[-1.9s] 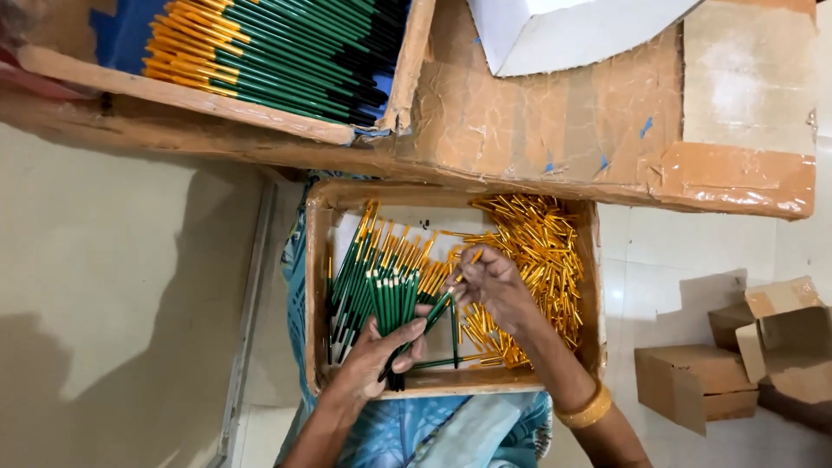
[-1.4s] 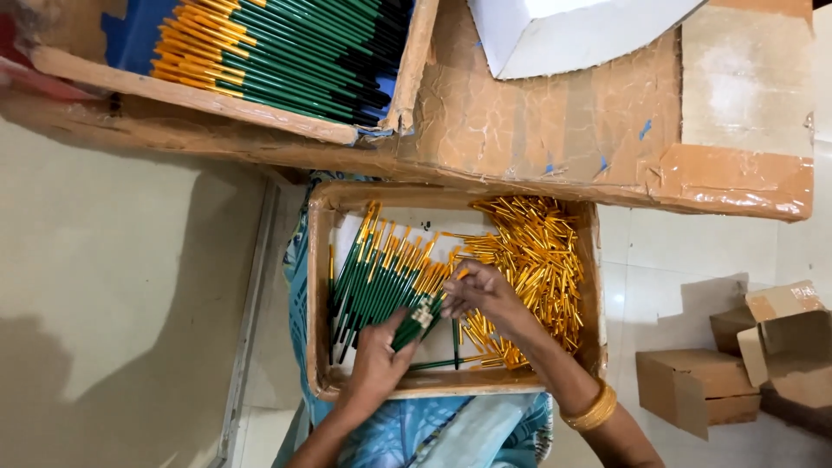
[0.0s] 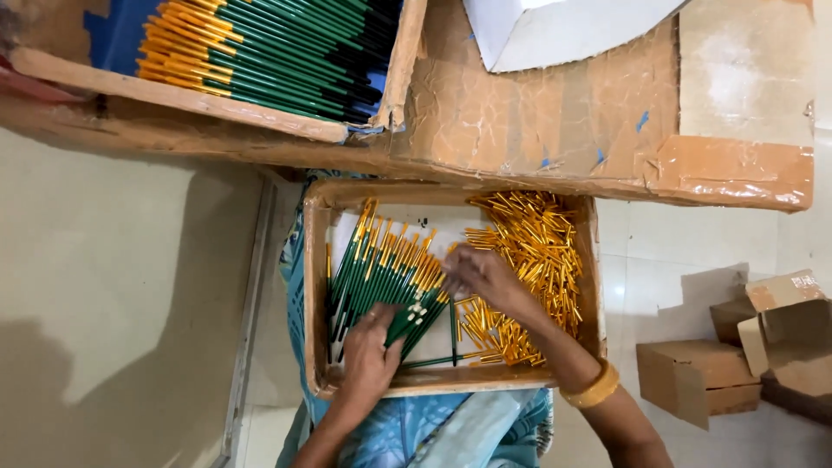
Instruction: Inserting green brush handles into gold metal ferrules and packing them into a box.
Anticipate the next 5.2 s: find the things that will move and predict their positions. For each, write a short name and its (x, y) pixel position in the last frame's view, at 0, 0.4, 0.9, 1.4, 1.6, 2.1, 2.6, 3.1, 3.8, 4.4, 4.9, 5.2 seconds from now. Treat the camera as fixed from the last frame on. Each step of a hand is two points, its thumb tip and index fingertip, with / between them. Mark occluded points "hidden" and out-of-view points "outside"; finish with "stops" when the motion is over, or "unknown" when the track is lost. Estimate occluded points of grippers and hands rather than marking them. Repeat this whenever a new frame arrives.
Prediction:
small bunch of green brush handles: (404, 321) (375, 311) (397, 315) (406, 321) (397, 318) (380, 307) (401, 312) (409, 316) (386, 316) (397, 316) (400, 324) (385, 316)
gold ferrule: hidden hidden (467, 264) (453, 276) hidden hidden hidden hidden hidden hidden hidden hidden
gold ferrule: hidden hidden hidden hidden hidden hidden (474, 262) (458, 275) hidden hidden hidden hidden
left hand: (405, 327)/(404, 309) (387, 320)/(379, 297) (416, 316)/(427, 302) (420, 324)/(420, 310) (397, 329)/(398, 300) (394, 315)/(401, 306) (422, 314)/(432, 302) (427, 320)/(430, 308) (405, 322)/(410, 305) (423, 321)/(431, 307) (395, 332)/(402, 299) (396, 323)/(402, 313)
right hand: (450, 261)/(452, 267) (474, 219)/(473, 214) (468, 258)/(466, 261) (449, 276)/(451, 281) (474, 244)/(468, 242) (491, 216)/(491, 212) (475, 258)/(472, 258) (453, 274)/(457, 280) (476, 234)/(475, 231) (467, 268)/(469, 270) (463, 232)/(468, 227) (471, 231)/(468, 221)

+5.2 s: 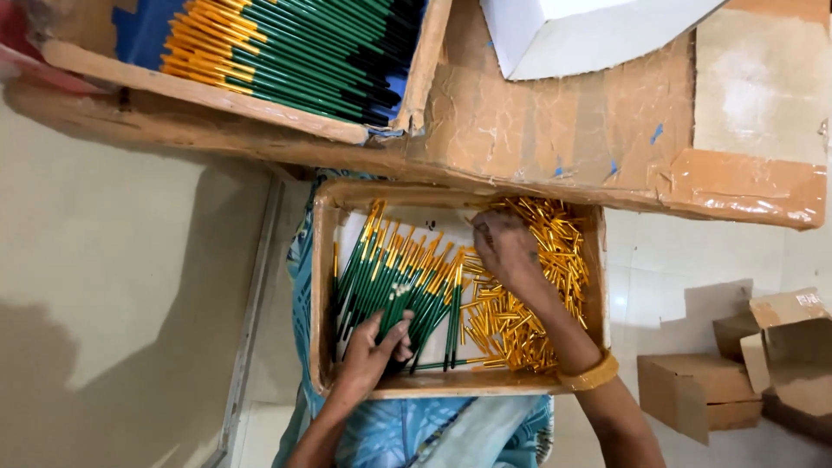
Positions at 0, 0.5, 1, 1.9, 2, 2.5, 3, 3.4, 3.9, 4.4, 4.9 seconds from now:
small bunch of green brush handles: (393, 319) (408, 320) (408, 325) (402, 323) (401, 323) (412, 324) (418, 323) (405, 318) (410, 320) (405, 325) (427, 326)
bunch of assembled green and gold brushes: (391, 277) (391, 277) (391, 277) (391, 277) (391, 277) (391, 277) (391, 277) (379, 271) stops
left hand: (403, 326)/(409, 317) (426, 325)/(438, 314) (405, 337)/(407, 307) (421, 325)/(431, 312) (421, 325)/(431, 313) (402, 341)/(411, 302) (407, 341)/(414, 312) (402, 327)/(402, 300) (432, 324)/(445, 310) (430, 330)/(441, 320) (418, 336)/(430, 302)
right hand: (480, 237)/(478, 227) (473, 274)/(470, 277) (463, 249)/(462, 245) (474, 272)/(468, 275) (473, 275)/(470, 278) (473, 274)/(468, 269) (480, 262)/(472, 253) (476, 249)/(476, 242) (484, 272)/(477, 272) (485, 278)/(484, 281) (462, 285)/(461, 292)

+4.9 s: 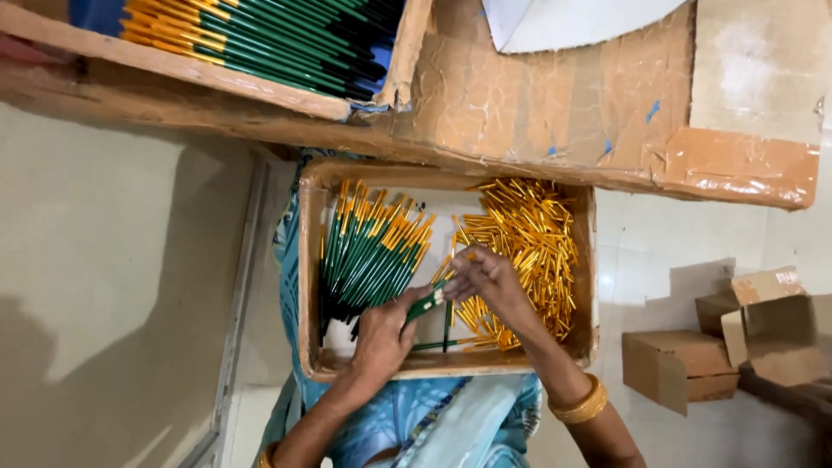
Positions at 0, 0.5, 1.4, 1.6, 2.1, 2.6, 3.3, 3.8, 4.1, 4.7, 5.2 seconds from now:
small bunch of green brush handles: (420, 307) (408, 297) (367, 295) (369, 298) (390, 302) (389, 285) (377, 290) (374, 287) (384, 294) (385, 291) (372, 294)
left hand: (411, 316)/(424, 282) (408, 301)/(419, 280) (381, 304)/(387, 300) (379, 301)/(387, 296) (409, 305)/(423, 291) (383, 303)/(388, 263) (387, 302)/(394, 298) (388, 296)/(393, 275) (401, 300)/(413, 285) (386, 307)/(382, 287) (395, 306)/(405, 287)
right hand: (457, 264)/(455, 271) (424, 327)/(427, 319) (480, 246)/(470, 231) (468, 228)/(467, 219) (470, 248)/(464, 250) (451, 264)/(436, 263) (438, 214)/(446, 208) (460, 209)/(460, 204) (466, 237)/(461, 241) (425, 233)/(431, 236) (443, 236)/(439, 236)

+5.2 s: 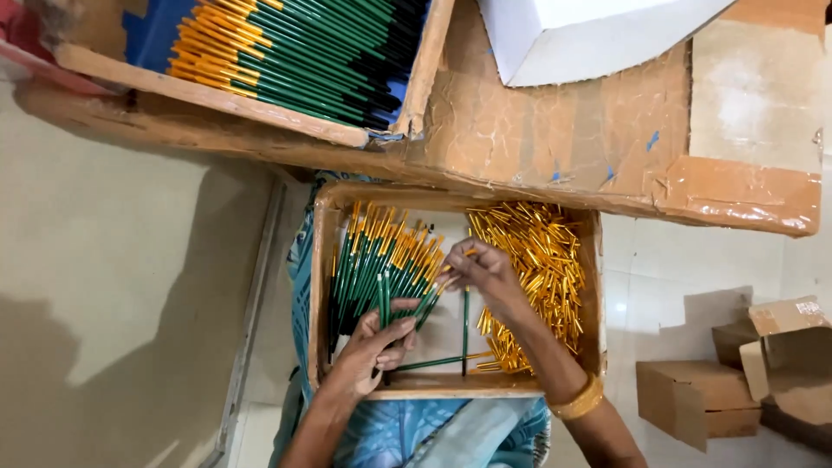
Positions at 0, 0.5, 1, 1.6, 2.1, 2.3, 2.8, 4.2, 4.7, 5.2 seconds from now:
small bunch of green brush handles: (385, 312) (411, 325) (380, 325) (398, 318) (383, 330) (391, 327) (415, 329) hidden hidden hidden
bunch of assembled green and gold brushes: (378, 270) (378, 270) (378, 270) (378, 270) (378, 270) (378, 270) (378, 270) (413, 286) (410, 248) (424, 262)
gold ferrule: (456, 261) (455, 286) hidden hidden hidden hidden hidden hidden hidden hidden
gold ferrule: hidden hidden hidden hidden hidden (463, 254) (457, 282) hidden hidden hidden
left hand: (406, 323)/(416, 306) (421, 328)/(423, 314) (392, 325)/(394, 307) (419, 322)/(427, 315) (388, 328)/(391, 315) (392, 326)/(397, 312) (414, 328)/(424, 317) (428, 366)/(402, 272) (403, 289)/(387, 220) (414, 288)/(404, 234)
right hand: (453, 257)/(450, 257) (448, 286)/(447, 293) (463, 241)/(460, 227) (453, 279)/(452, 280) (472, 263)/(467, 251) (451, 258)/(456, 253) (457, 278)/(456, 280) (456, 366)/(438, 331) (433, 296)/(421, 283) (417, 332)/(414, 304)

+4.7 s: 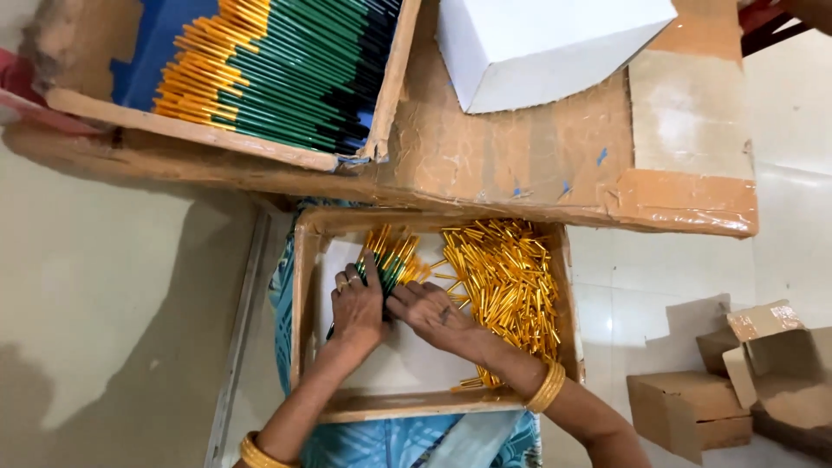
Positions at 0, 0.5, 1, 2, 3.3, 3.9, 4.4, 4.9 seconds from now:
bunch of assembled green and gold brushes: (386, 276) (399, 287) (394, 320) (381, 291) (247, 68) hidden hidden hidden
left hand: (384, 317)/(365, 252) (393, 314)/(381, 263) (422, 325)/(388, 273) (407, 308)/(380, 255) (308, 336)/(274, 310) (374, 286)/(363, 271) outside outside
right hand: (412, 320)/(398, 308) (398, 356)/(394, 329) (388, 344)/(381, 282) (376, 311)/(389, 264) (280, 126)/(288, 46) outside outside outside

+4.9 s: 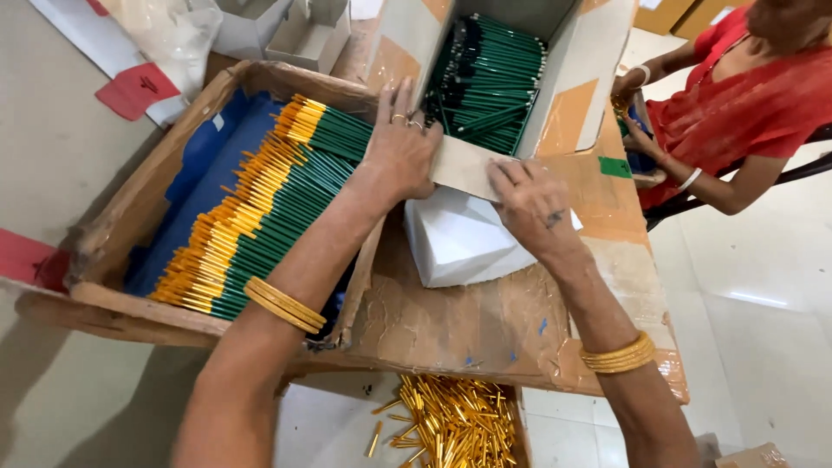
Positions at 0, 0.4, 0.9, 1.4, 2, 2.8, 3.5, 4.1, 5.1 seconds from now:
large bunch of green brush handles: hidden hidden (481, 96) (494, 67) (547, 314) outside outside outside outside
cardboard carton with flaps: (497, 91) (486, 80) (477, 89) (468, 108) (478, 177) hidden hidden hidden hidden
left hand: (426, 188)/(426, 125) (424, 175)/(426, 123) (418, 171)/(422, 122) (428, 179)/(430, 101) (461, 377)/(487, 308) outside outside outside outside
right hand: (494, 192)/(490, 167) (503, 116)/(505, 50) (479, 115)/(466, 85) (507, 100)/(513, 65) (511, 336)/(536, 315) outside outside outside outside

